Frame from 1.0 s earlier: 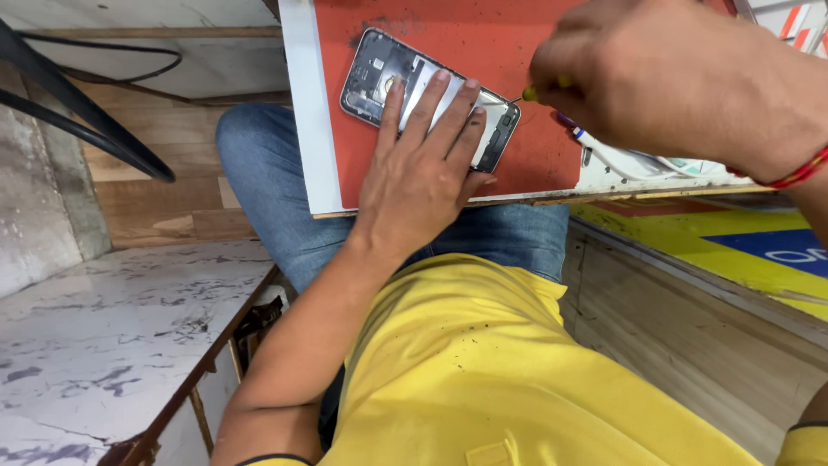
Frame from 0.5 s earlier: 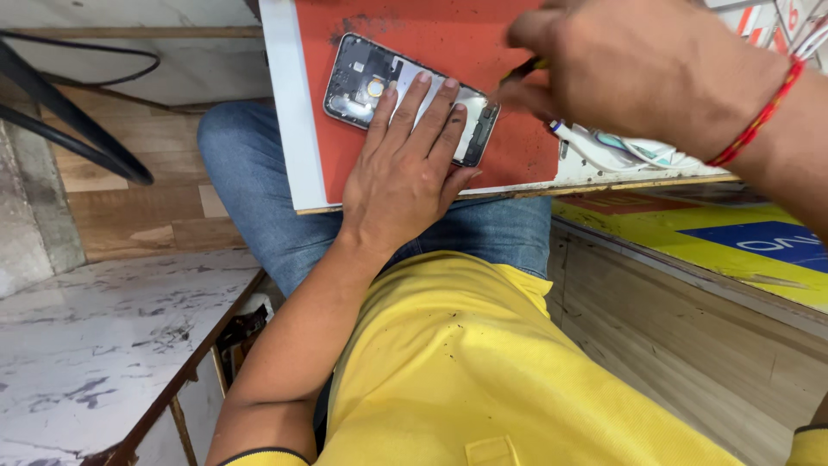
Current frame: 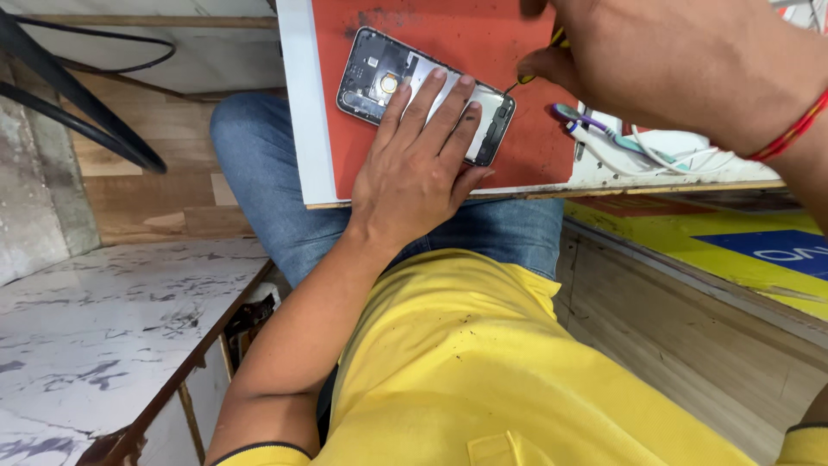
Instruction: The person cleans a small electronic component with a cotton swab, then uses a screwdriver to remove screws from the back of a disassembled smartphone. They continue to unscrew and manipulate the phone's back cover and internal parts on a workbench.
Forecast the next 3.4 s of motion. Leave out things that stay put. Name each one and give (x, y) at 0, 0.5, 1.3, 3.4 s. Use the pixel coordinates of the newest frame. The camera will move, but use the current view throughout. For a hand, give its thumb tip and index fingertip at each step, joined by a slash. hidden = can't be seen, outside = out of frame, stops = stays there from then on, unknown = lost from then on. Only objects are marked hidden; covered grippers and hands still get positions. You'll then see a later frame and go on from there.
yellow and black screwdriver: (549, 52) (547, 50) (549, 44) (666, 108)
disassembled smartphone: (426, 98) (425, 103) (430, 93) (455, 115)
left hand: (483, 177)/(473, 114) (492, 165)/(472, 102) (496, 157)/(475, 95) (540, 3)/outside
right hand: (536, 88)/(537, 54) (541, 70)/(543, 27) (543, 63)/(532, 33) (667, 113)/(696, 114)

